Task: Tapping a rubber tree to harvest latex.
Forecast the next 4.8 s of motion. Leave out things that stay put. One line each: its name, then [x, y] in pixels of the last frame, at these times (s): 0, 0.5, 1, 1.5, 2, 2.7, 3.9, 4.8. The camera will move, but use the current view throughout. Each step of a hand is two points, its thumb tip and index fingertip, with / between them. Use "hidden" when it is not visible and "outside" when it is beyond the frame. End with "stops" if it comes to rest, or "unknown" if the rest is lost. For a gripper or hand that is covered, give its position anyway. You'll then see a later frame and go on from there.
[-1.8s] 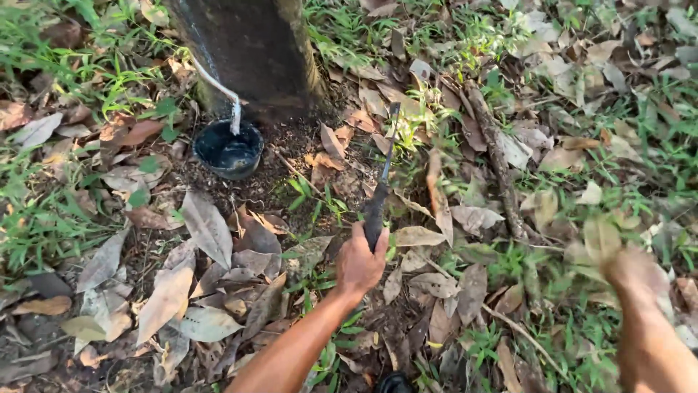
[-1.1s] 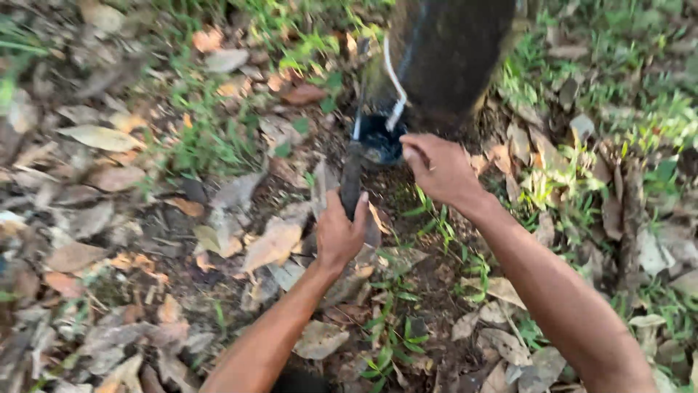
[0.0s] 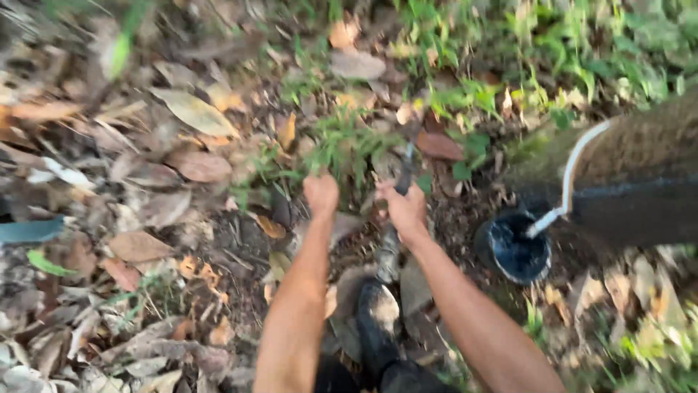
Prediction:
rubber tapping knife with black wrapped handle: [406, 175] [418, 132] [531, 113] [512, 111] [443, 103] [425, 46] outside outside
left hand: [323, 169]/[325, 173] [270, 118]/[252, 115] [444, 181]/[443, 175] [343, 124]/[337, 122] [328, 109]/[287, 86] [431, 80]/[410, 85] outside outside
right hand: [386, 186]/[385, 183] [393, 152]/[399, 152] [498, 138]/[501, 133] [476, 133]/[481, 132] [421, 114]/[423, 114] [509, 103]/[550, 79] outside [479, 71]/[499, 69]

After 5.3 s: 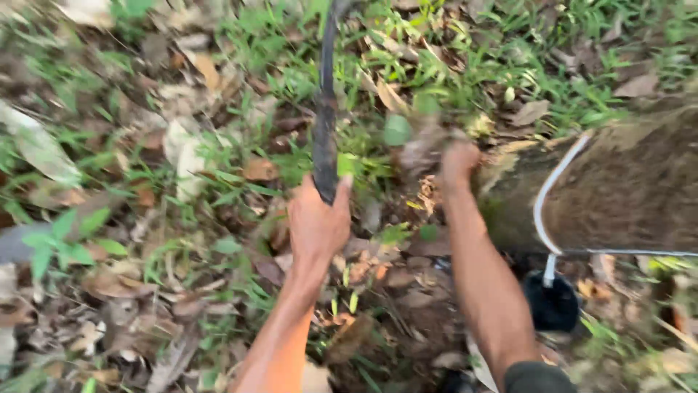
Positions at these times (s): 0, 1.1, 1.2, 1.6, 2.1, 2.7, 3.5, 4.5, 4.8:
rubber tapping knife with black wrapped handle: [325, 126] [539, 69] [538, 84] [540, 95] [542, 55] [526, 37] [467, 66] [478, 101] [493, 167]
left hand: [349, 183]/[330, 194] [493, 131]/[495, 89] [489, 137]/[492, 96] [478, 136]/[468, 141] [526, 114]/[519, 114] [413, 116]/[402, 94] [380, 119]/[343, 83] [414, 221]/[410, 192] [291, 208]/[284, 206]
right hand: [452, 132]/[445, 131] [513, 82]/[521, 90] [513, 96]/[521, 103] [513, 108]/[519, 108] [516, 74]/[526, 73] [493, 58]/[498, 60] [442, 89]/[448, 90] [453, 131]/[461, 128] [484, 189]/[491, 182]

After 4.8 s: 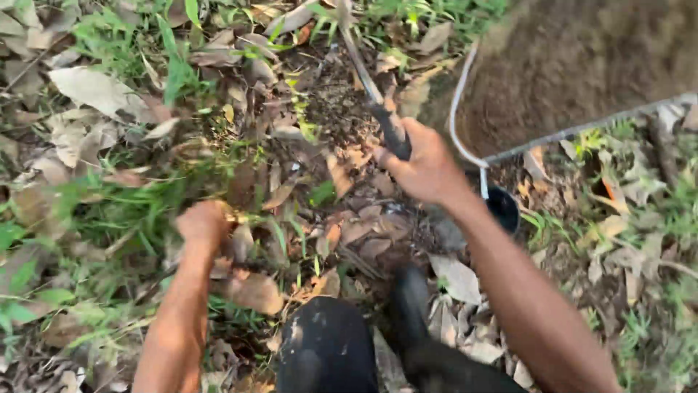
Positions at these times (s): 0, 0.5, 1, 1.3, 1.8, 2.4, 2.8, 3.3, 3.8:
rubber tapping knife with black wrapped handle: [387, 122] [456, 151] [472, 158] [463, 214] [686, 298] [616, 303] [460, 197] [446, 189] hidden
left hand: [227, 215]/[220, 215] [357, 196]/[359, 164] [343, 205]/[339, 203] [381, 240]/[381, 235] [293, 220]/[287, 204] [381, 221]/[375, 215] [333, 198]/[321, 199] outside unknown
right hand: [386, 147]/[390, 138] [439, 190]/[445, 175] [447, 198]/[453, 178] [451, 245]/[463, 217] [646, 278]/[648, 278] [584, 289]/[585, 288] [441, 219]/[458, 201] [419, 264]/[413, 225] unknown

